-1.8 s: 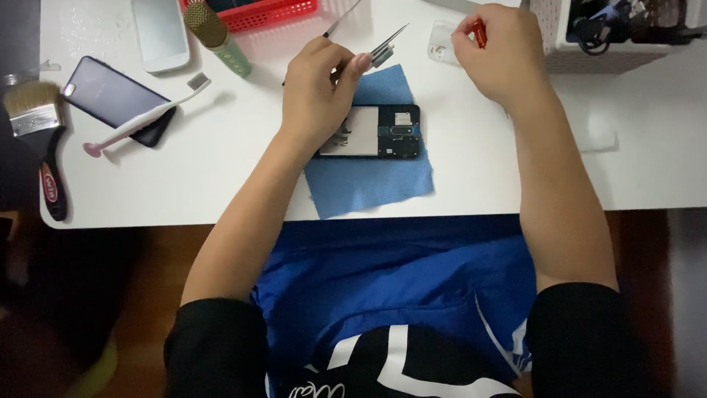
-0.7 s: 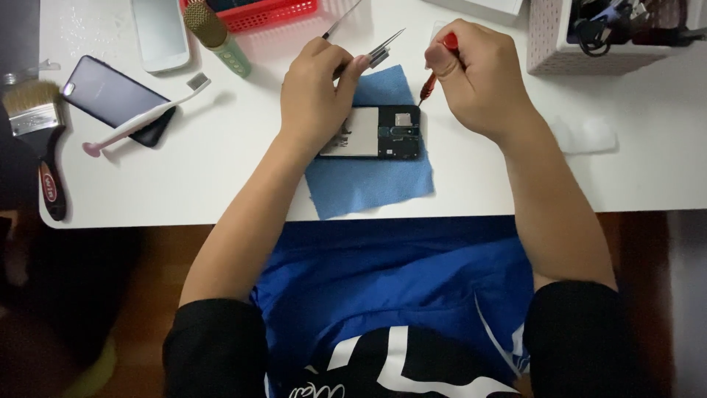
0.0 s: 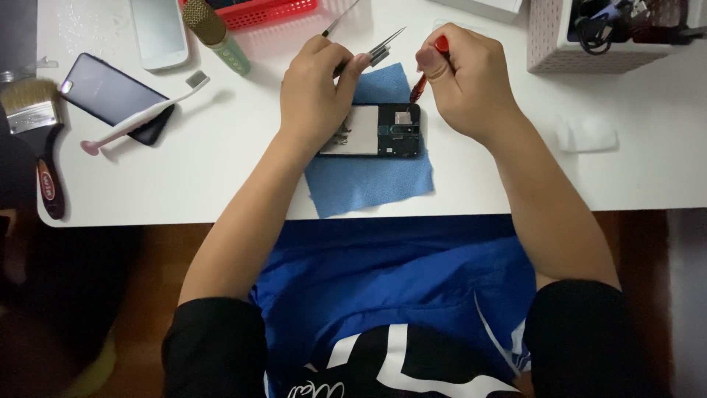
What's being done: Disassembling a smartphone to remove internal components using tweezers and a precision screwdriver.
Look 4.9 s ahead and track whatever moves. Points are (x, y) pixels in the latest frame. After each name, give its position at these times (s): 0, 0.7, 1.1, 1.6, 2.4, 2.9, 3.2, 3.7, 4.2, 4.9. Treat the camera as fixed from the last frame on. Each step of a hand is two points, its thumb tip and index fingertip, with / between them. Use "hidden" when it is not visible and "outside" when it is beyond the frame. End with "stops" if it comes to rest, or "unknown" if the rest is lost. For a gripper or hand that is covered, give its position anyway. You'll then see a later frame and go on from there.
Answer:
red precision screwdriver: (426, 74) (426, 76) (424, 76) (418, 83) (420, 74) (415, 76) (415, 77) (414, 77) (415, 79) (408, 81)
right hand: (421, 46)/(426, 65) (418, 48)/(429, 69) (414, 51)/(424, 70) (398, 72)/(401, 41) (412, 60)/(396, 29) (396, 64)/(396, 32) (420, 53)/(404, 20) (402, 60)/(394, 29) (395, 66)/(394, 35) (410, 62)/(396, 31)

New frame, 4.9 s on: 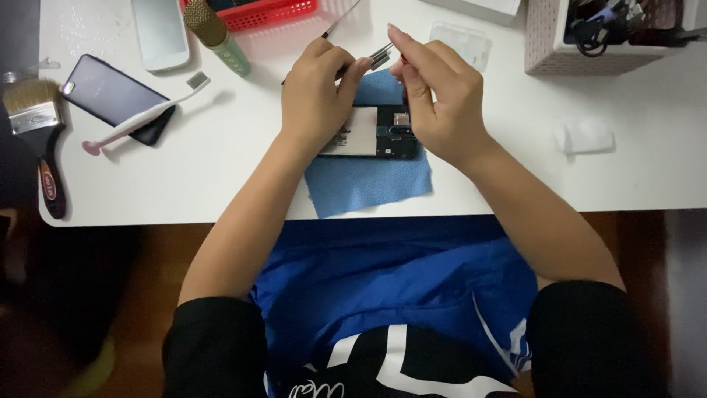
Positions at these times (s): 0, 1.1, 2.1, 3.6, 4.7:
red precision screwdriver: (405, 82) (414, 75) (415, 74) (416, 100) (447, 66)
right hand: (407, 63)/(393, 32) (393, 65)/(398, 48) (417, 51)/(406, 14) (409, 111)/(415, 117) (436, 70)/(439, 71)

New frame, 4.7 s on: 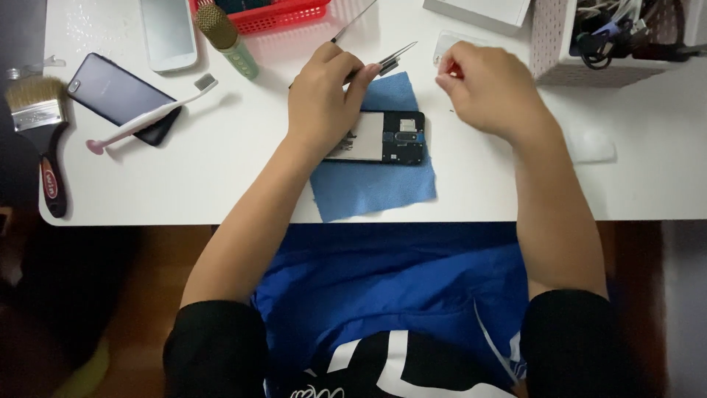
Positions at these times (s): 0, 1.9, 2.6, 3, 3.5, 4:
red precision screwdriver: (454, 75) (504, 28) (440, 88) (440, 103) (431, 85) (422, 88)
right hand: (443, 79)/(445, 81) (521, 4)/(495, 1) (430, 65)/(434, 95) (423, 109)/(412, 97) (425, 88)/(407, 66) (415, 84)/(397, 63)

